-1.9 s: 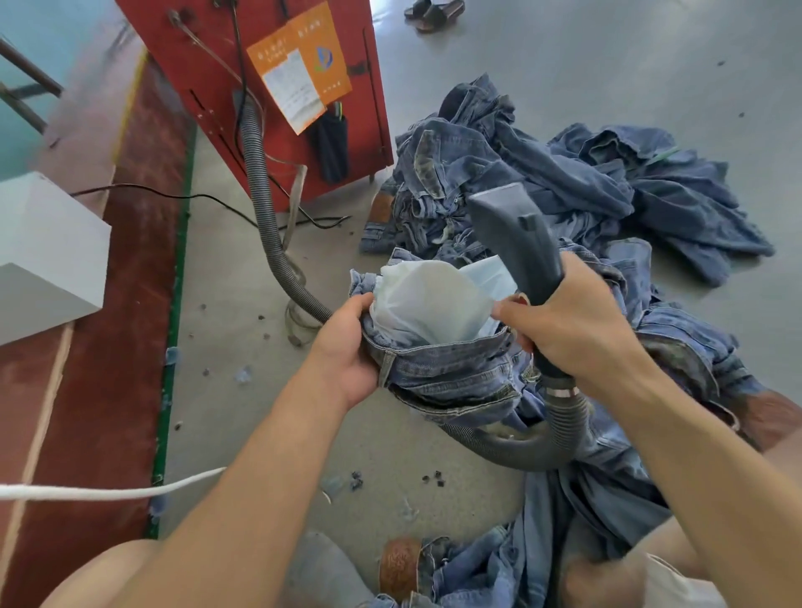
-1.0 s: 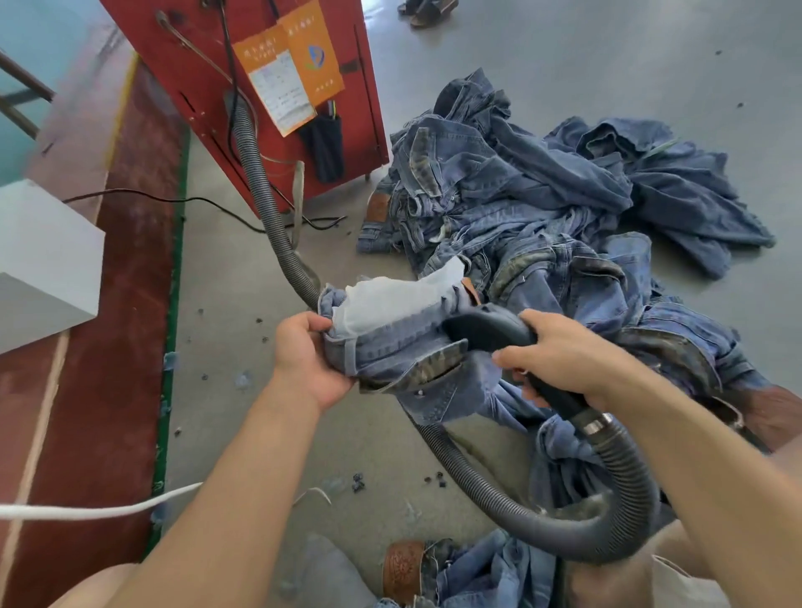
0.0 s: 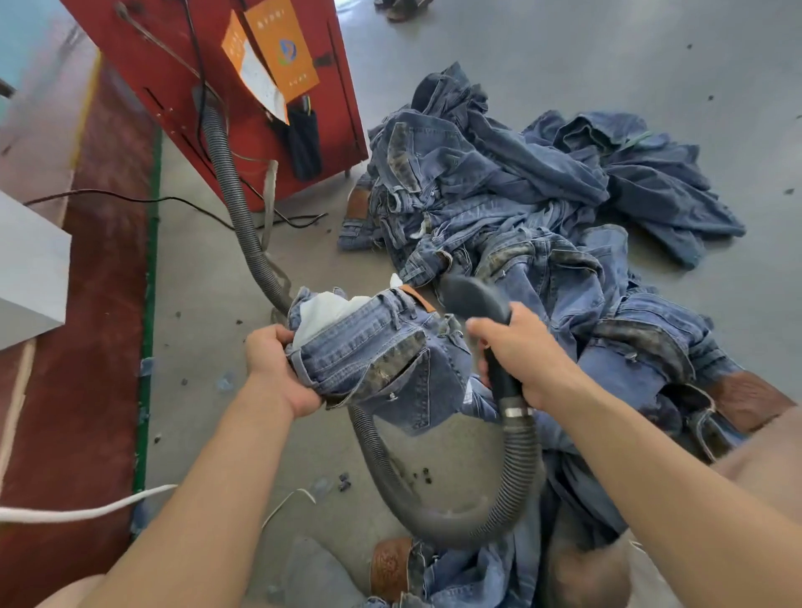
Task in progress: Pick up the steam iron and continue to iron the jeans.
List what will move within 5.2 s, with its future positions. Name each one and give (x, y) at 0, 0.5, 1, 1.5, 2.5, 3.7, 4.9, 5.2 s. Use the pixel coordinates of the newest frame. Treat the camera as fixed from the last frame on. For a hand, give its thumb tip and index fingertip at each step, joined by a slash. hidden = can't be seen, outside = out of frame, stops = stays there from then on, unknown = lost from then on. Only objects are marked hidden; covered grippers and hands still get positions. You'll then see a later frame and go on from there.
dark handheld iron head with ribbed hose: (482, 311) (429, 383) (469, 341) (413, 260) (433, 247) (454, 209) (443, 287) (422, 317)
blue jeans with white pocket lining: (382, 355) (413, 278) (485, 235) stops
blue jeans with camouflage pocket trim: (451, 577) (451, 577) (427, 604) (425, 579) (350, 439) (435, 396) (370, 439) (369, 399)
left hand: (300, 337)/(333, 325) (336, 194)/(355, 184) (398, 603)/(377, 594) (390, 476)/(401, 494) (318, 318)/(346, 325) (433, 351)/(385, 287) (338, 359)/(319, 379) (320, 315)/(328, 325)
right hand: (469, 328)/(482, 328) (428, 421)/(437, 400) (460, 364)/(470, 355) (439, 293)/(424, 243) (443, 285)/(444, 246) (448, 267)/(466, 261) (442, 302)/(471, 305) (427, 329)/(454, 333)

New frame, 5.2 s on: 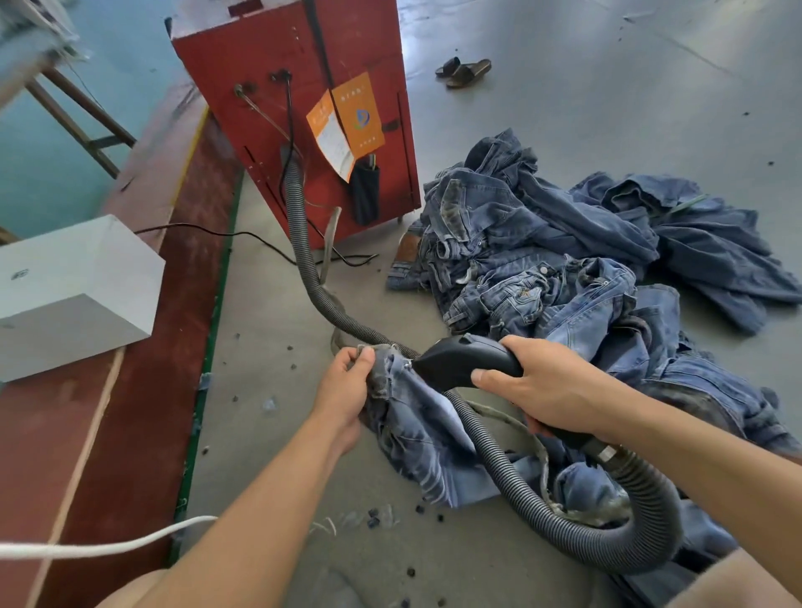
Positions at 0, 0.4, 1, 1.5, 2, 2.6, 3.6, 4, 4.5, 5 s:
dark handheld iron head with ribbed hose: (470, 361) (467, 347) (454, 371) (450, 385) (469, 352) (498, 327) (482, 332) (490, 325) (495, 316) (498, 335)
blue jeans with camouflage pocket trim: (420, 432) (432, 433) (440, 445) (440, 458) (439, 435) (445, 447) (443, 439) (442, 436) (437, 437) (422, 474)
left hand: (372, 350)/(379, 360) (387, 356)/(410, 355) (398, 375)/(409, 359) (399, 354)/(436, 377) (401, 368)/(433, 379) (420, 346)/(437, 384) (414, 371)/(445, 382) (417, 372)/(435, 370) (398, 369)/(429, 379) (408, 396)/(414, 420)
right hand: (474, 373)/(500, 379) (468, 355)/(493, 368) (454, 377)/(479, 387) (452, 395)/(476, 401) (467, 357)/(490, 371) (495, 332)/(525, 347) (476, 341)/(498, 364) (484, 330)/(504, 351) (491, 325)/(512, 336) (499, 348)/(520, 347)

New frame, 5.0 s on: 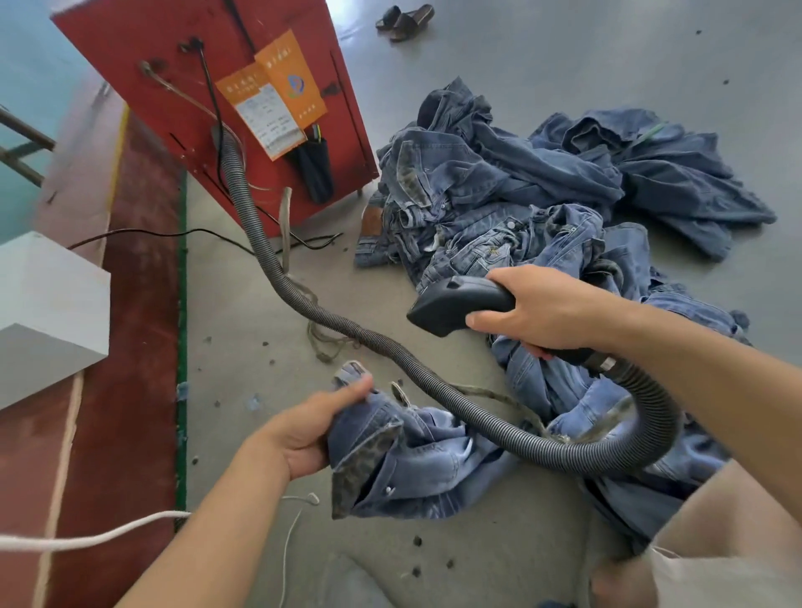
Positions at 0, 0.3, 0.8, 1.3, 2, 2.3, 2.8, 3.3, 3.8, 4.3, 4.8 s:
dark handheld iron head with ribbed hose: (464, 302) (437, 333) (425, 342) (430, 338) (424, 351) (468, 288) (443, 309) (461, 298) (451, 286) (458, 285) (464, 347)
blue jeans with camouflage pocket trim: (407, 454) (406, 437) (408, 432) (410, 430) (415, 432) (409, 439) (410, 410) (417, 403) (423, 390) (413, 391) (399, 465)
left hand: (381, 378)/(393, 401) (375, 399)/(389, 388) (383, 404)/(403, 395) (324, 336)/(395, 349) (344, 330)/(406, 347) (403, 386)/(413, 393) (408, 346)/(439, 368) (384, 347)/(418, 353) (393, 341)/(431, 342) (392, 350)/(423, 351) (356, 435)/(374, 430)
right hand: (466, 316)/(488, 311) (442, 344)/(463, 340) (425, 354)/(446, 353) (434, 351)/(458, 353) (427, 361)/(451, 362) (448, 312)/(476, 336) (433, 364)/(457, 347) (445, 320)/(474, 307) (444, 296)/(471, 308) (457, 293)/(483, 299) (474, 364)/(475, 340)

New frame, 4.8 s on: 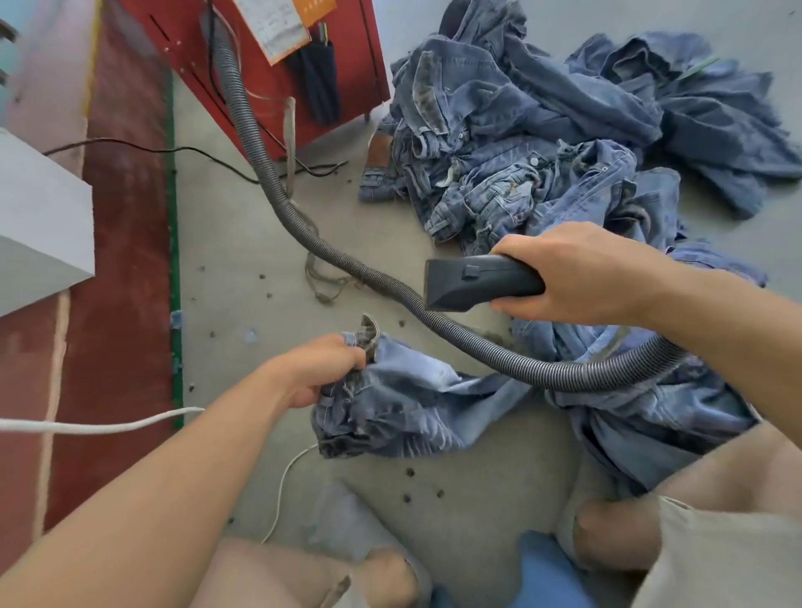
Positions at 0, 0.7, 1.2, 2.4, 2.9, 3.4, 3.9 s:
dark handheld iron head with ribbed hose: (485, 281) (506, 302) (494, 343) (477, 220) (525, 347) (504, 342) (478, 329)
blue jeans with camouflage pocket trim: (401, 401) (424, 369) (427, 377) (416, 385) (419, 379) stops
left hand: (359, 369)/(377, 366) (395, 341)/(413, 341) (404, 342)/(420, 348) (394, 378)/(403, 360) (388, 377)/(404, 355) (392, 342)/(393, 355) (382, 330)/(382, 355)
right hand: (496, 299)/(497, 274) (517, 322)/(516, 296) (508, 356)/(509, 331) (495, 243)/(477, 191) (542, 333)/(520, 327) (534, 328)/(504, 323) (498, 327)/(472, 307)

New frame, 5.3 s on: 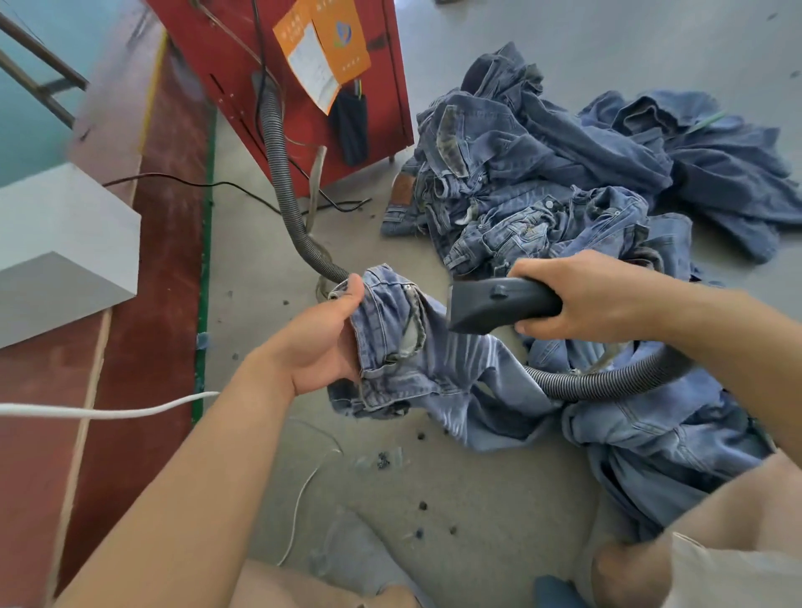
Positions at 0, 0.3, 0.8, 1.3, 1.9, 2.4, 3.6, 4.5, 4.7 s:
dark handheld iron head with ribbed hose: (504, 302) (498, 371) (478, 355) (497, 294) (487, 343) (488, 296) (474, 260) (504, 265) (521, 259)
blue jeans with camouflage pocket trim: (426, 361) (418, 363) (410, 369) (409, 368) (408, 388) (445, 365) (459, 366) (450, 350) (443, 352)
left hand: (358, 277)/(402, 297) (387, 306)/(392, 305) (368, 305)/(384, 305) (343, 290)/(363, 306) (365, 273)/(401, 305) (399, 297)/(431, 298) (466, 315)/(469, 308) (427, 282)/(443, 292) (419, 283)/(432, 289)
right hand: (519, 326)/(516, 303) (528, 358)/(498, 350) (502, 357)/(488, 342) (510, 326)/(502, 290) (507, 360)/(490, 335) (497, 327)/(495, 298) (461, 307)/(485, 277) (501, 284)/(530, 288) (514, 275)/(542, 282)

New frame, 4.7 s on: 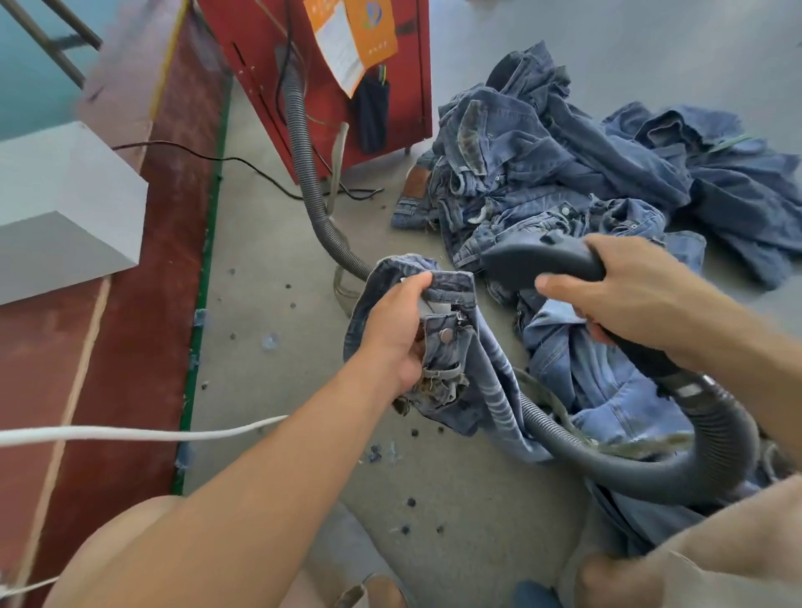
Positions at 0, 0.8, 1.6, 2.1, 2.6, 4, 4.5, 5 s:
dark handheld iron head with ribbed hose: (545, 263) (520, 264) (520, 227) (551, 225) (531, 254) (505, 308) (532, 295) (474, 357)
blue jeans with camouflage pocket trim: (451, 351) (457, 350) (476, 354) (469, 349) (464, 357) (446, 373) (434, 384) (418, 369)
left hand: (434, 278)/(446, 286) (440, 285)/(454, 295) (454, 260)/(465, 289) (447, 301)/(461, 314) (433, 301)/(459, 309) (389, 257)/(459, 303) (424, 343)/(422, 363) (380, 338)/(393, 341)
right hand: (537, 279)/(564, 288) (515, 275)/(541, 287) (499, 274)/(520, 266) (541, 249)/(563, 232) (531, 278)/(541, 266) (513, 336)/(492, 305) (542, 322)/(523, 289) (490, 361)/(479, 347)

